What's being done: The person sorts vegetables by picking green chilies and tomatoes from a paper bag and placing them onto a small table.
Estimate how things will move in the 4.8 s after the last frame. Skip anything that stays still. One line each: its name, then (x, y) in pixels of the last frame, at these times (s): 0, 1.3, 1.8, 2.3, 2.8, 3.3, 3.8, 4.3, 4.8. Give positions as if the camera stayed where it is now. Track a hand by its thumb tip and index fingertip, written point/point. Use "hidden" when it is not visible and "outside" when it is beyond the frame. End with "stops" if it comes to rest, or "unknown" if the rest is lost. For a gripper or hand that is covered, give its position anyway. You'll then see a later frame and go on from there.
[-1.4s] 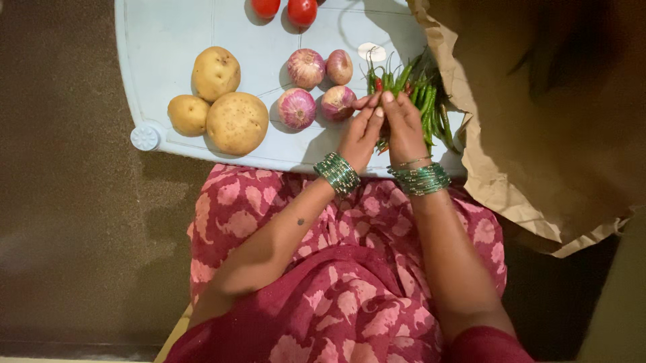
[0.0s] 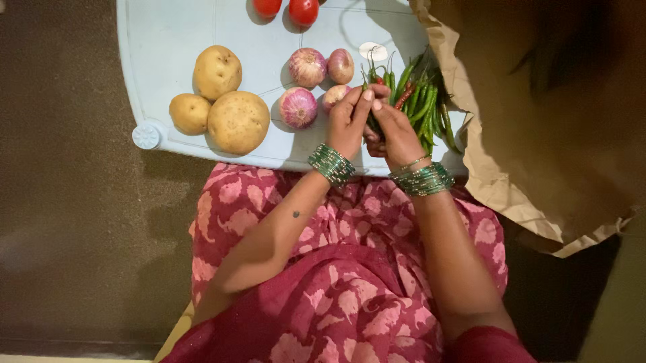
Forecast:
small bunch of green chilies: (371, 113) (366, 96) hidden hidden hidden hidden hidden hidden hidden
small bunch of green chilies: hidden hidden hidden hidden hidden hidden hidden (508, 60) (427, 92)
left hand: (369, 94)/(383, 93) (368, 89)/(384, 85) (384, 100)/(387, 88) (386, 103)/(389, 92) (398, 112)/(392, 85) (441, 101)/(438, 74) (497, 62)/(483, 58) (476, 56)/(480, 50) (408, 74)/(418, 65)
right hand: (377, 102)/(366, 118) (370, 117)/(376, 107) (390, 110)/(401, 114) (395, 109)/(410, 119) (463, 92)/(466, 93) (491, 76)/(512, 75) (483, 73)/(498, 85) (505, 76)/(515, 71) (437, 107)/(446, 101)

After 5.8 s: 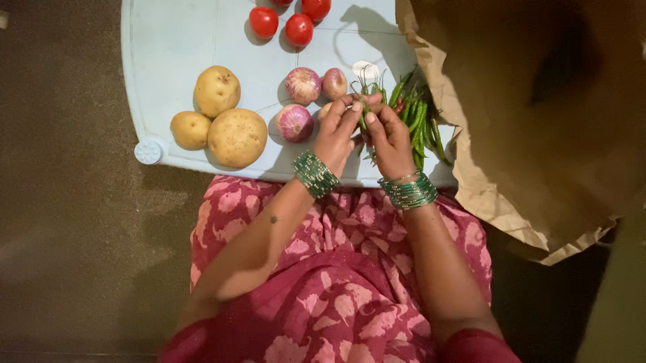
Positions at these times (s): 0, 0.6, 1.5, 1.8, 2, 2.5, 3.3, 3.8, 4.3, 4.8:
small bunch of green chilies: (363, 116) (370, 118) (360, 112) (367, 110) (360, 111) (356, 96) (389, 113) (395, 109) (448, 85) (397, 102)
left hand: (357, 105)/(367, 102) (367, 101)/(382, 95) (353, 90)/(365, 83) (365, 100)/(380, 95) (355, 90)/(373, 90) (360, 97)/(375, 97) (390, 126)/(388, 106) (393, 130)/(394, 125) (413, 159)/(407, 170) (387, 122)/(386, 106)
right hand: (369, 116)/(361, 112) (377, 106)/(361, 120) (363, 126)/(360, 147) (364, 123)/(364, 141) (361, 130)/(360, 146) (358, 130)/(359, 148) (391, 107)/(377, 115) (402, 96)/(387, 111) (457, 74)/(437, 89) (393, 123)/(401, 102)

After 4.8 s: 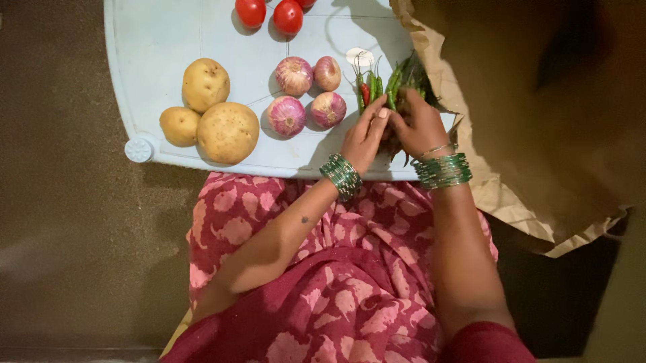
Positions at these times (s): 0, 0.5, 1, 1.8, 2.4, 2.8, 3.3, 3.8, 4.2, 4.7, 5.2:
bunch of long green chilies: hidden hidden hidden hidden hidden hidden (568, 61) (500, 35) (390, 95) (342, 141) (356, 135)
left hand: (383, 112)/(383, 96) (385, 114)/(386, 97) (388, 116)/(386, 99) (466, 122)/(472, 103) (517, 65)/(501, 73) (513, 66)/(499, 74) (515, 51)/(504, 61) outside (393, 59)/(407, 54) (347, 117)/(361, 103) (349, 106)/(370, 104)
right hand: (390, 113)/(398, 90) (391, 100)/(406, 91) (395, 105)/(399, 98) (509, 98)/(514, 83) (511, 77)/(526, 69) (510, 83)/(521, 76) (570, 83)/(561, 76) (507, 66)/(514, 57) (399, 100)/(401, 81) (351, 141)/(347, 133) (356, 134)/(361, 110)

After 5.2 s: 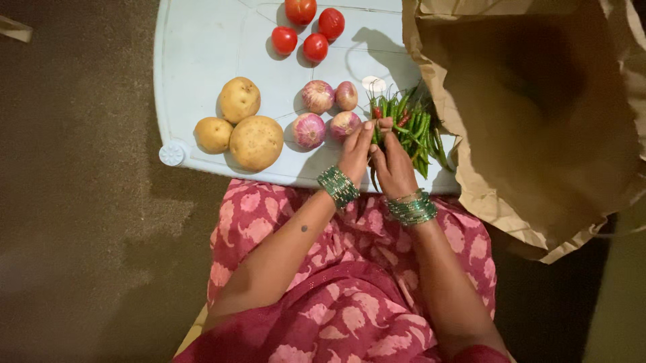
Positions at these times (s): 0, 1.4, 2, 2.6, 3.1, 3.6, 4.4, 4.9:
bunch of long green chilies: (374, 149) (377, 137) (386, 135) (385, 145) (384, 142) (377, 131) (378, 125) (368, 119)
left hand: (368, 123)/(387, 122) (373, 111)/(386, 115) (380, 111)/(393, 101) (382, 112)/(390, 107) (380, 112)/(389, 111) (370, 107)/(380, 107) (380, 112)/(396, 115) (367, 105)/(380, 113)
right hand: (375, 148)/(380, 126) (369, 140)/(376, 122) (384, 131)/(379, 146) (388, 126)/(376, 135) (387, 130)/(379, 142) (381, 135)/(373, 153) (378, 138)/(369, 147) (368, 147)/(370, 164)

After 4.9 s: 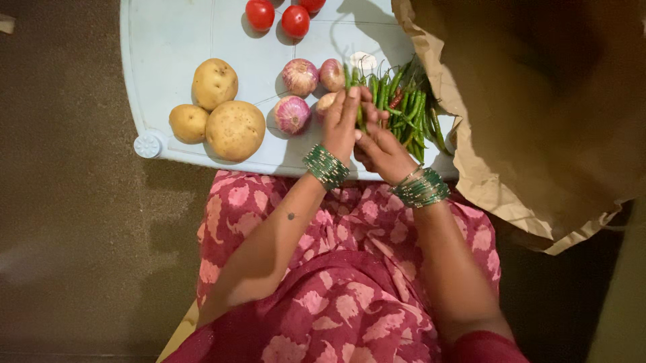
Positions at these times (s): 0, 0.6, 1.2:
bunch of long green chilies: (356, 103) (357, 113) (402, 111)
left hand: (354, 87)/(370, 96) (354, 90)/(367, 104) (396, 126)/(400, 142)
right hand: (357, 133)/(361, 152) (394, 107)/(382, 119) (412, 93)/(397, 104)

